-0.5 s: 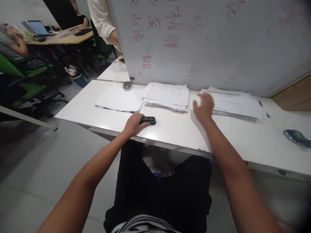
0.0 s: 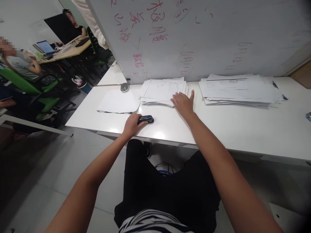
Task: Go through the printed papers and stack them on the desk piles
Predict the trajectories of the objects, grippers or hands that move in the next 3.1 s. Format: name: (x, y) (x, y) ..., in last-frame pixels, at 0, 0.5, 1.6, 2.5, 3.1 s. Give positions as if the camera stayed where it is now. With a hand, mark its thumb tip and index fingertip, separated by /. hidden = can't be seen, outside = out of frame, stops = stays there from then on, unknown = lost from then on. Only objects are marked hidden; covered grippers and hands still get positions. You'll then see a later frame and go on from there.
left hand: (146, 122)/(142, 118) (146, 122)/(142, 118) (146, 122)/(142, 118) (146, 122)/(142, 117) (148, 100)/(150, 94)

